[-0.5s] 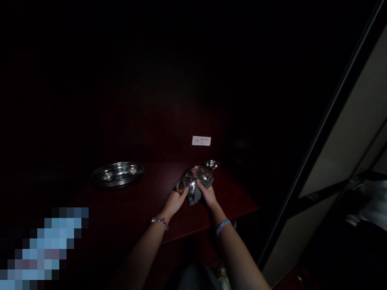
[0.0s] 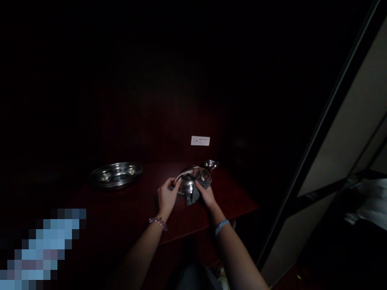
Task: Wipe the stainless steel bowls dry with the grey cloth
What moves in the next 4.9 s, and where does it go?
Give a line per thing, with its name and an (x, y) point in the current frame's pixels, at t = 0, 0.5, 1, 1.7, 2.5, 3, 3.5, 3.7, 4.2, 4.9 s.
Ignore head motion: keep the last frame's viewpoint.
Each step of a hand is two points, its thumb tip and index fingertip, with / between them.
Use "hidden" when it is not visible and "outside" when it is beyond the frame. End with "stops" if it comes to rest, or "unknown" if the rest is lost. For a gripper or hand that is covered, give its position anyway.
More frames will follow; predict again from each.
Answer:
left hand: (180, 181)/(179, 182) (191, 190)/(189, 188) (190, 189)/(189, 189) (182, 183)/(179, 173) (181, 184)/(181, 187) (188, 186)/(185, 182) (186, 186)/(187, 188) (179, 182)/(180, 181) (186, 185)/(182, 179) (186, 186)/(186, 189)

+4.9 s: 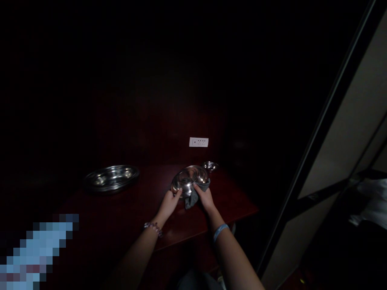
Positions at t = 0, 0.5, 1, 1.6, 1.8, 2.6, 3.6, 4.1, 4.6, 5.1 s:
medium stainless steel bowl: (190, 180) (190, 181) (189, 181) (189, 181) (189, 180) (179, 174) (175, 172) (181, 171) (182, 177) (177, 176)
grey cloth: (195, 194) (195, 194) (195, 194) (195, 194) (195, 193) (188, 185) (180, 189) (185, 184) (192, 182) (187, 183)
left hand: (183, 188)/(184, 192) (176, 184)/(177, 183) (184, 190)/(184, 188) (183, 190)/(183, 190) (183, 190)/(183, 190) (171, 181)/(171, 179) (171, 181)/(166, 177) (175, 184)/(174, 179) (174, 184)/(173, 177) (171, 180)/(170, 177)
right hand: (195, 185)/(194, 181) (195, 184)/(196, 180) (196, 184)/(195, 180) (196, 184)/(195, 181) (196, 184)/(195, 181) (185, 175)/(185, 175) (179, 179)/(177, 182) (184, 176)/(184, 174) (189, 174)/(190, 174) (186, 175)/(186, 175)

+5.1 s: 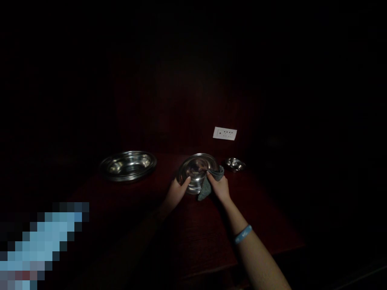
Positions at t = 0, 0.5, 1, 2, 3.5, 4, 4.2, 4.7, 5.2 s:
medium stainless steel bowl: (198, 172) (197, 175) (197, 174) (198, 169) (197, 169) (200, 168) (199, 171) (200, 172) (202, 165)
grey cloth: (209, 183) (207, 187) (207, 186) (204, 184) (200, 185) (203, 185) (204, 185) (206, 182) (206, 181)
right hand: (208, 174)/(208, 172) (205, 179)/(205, 176) (204, 177)/(204, 177) (207, 173)/(207, 173) (199, 179)/(198, 179) unknown

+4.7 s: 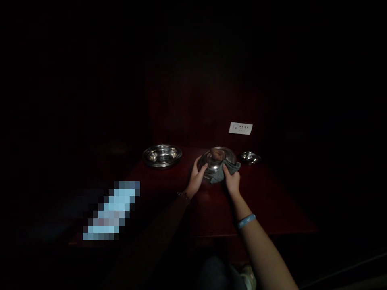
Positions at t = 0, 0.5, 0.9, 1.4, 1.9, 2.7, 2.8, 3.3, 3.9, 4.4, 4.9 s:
left hand: (207, 164)/(204, 157) (213, 167)/(212, 159) (204, 163)/(205, 165) (217, 170)/(210, 158) unknown
right hand: (224, 166)/(224, 166) (221, 166)/(219, 165) (222, 166)/(222, 166) (228, 163)/(228, 163) (216, 168)/(213, 167) (226, 165)/(228, 163) (228, 164)/(229, 163) (223, 166)/(223, 163) (225, 166)/(225, 163) stops

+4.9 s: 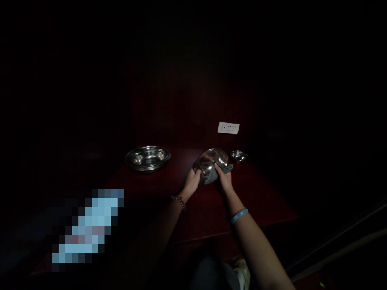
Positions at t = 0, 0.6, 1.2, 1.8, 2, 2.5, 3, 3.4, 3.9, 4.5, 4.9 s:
grey cloth: (216, 172) (213, 176) (215, 172) (226, 167) (224, 167) (220, 171) (220, 169) (212, 173) (217, 171) (213, 174) (218, 170)
left hand: (202, 168)/(204, 168) (194, 161)/(198, 160) (207, 169)/(206, 166) (201, 164)/(197, 158) (199, 164)/(187, 154) (201, 166)/(198, 159) (206, 169)/(198, 155) (201, 168)/(201, 166) (203, 166)/(197, 156) (204, 168)/(205, 164) (196, 162)/(195, 158)
right hand: (216, 165)/(217, 161) (213, 166)/(214, 162) (216, 165)/(216, 162) (224, 162)/(225, 160) (223, 162)/(222, 160) (220, 164)/(219, 163) (222, 162)/(222, 160) (212, 166)/(211, 164) (218, 164)/(218, 163) (212, 167)/(211, 163) (217, 165)/(217, 164)

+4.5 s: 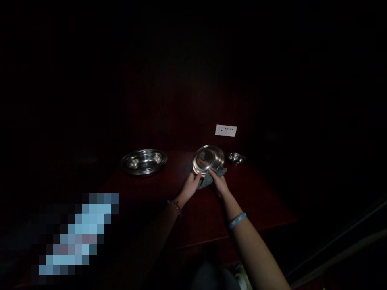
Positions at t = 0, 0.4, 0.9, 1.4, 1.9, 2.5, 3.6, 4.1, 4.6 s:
medium stainless steel bowl: (208, 161) (206, 163) (210, 160) (202, 160) (203, 162) (201, 164) (203, 161) (201, 167) (207, 168)
grey cloth: (210, 177) (216, 173) (218, 172) (208, 179) (210, 179) (214, 176) (215, 174) (236, 165) (204, 173)
left hand: (202, 172)/(202, 168) (193, 166)/(192, 161) (207, 177)/(201, 166) (200, 174)/(197, 168) (198, 172)/(195, 170) (190, 166)/(190, 165) (199, 171)/(199, 169) (195, 171)/(195, 168) (197, 167)/(199, 165)
right hand: (210, 170)/(209, 166) (215, 168)/(215, 167) (217, 167)/(216, 167) (207, 172)/(207, 169) (209, 170)/(209, 170) (212, 168)/(211, 169) (216, 166)/(213, 168) (231, 167)/(231, 163) (208, 176)/(199, 164)

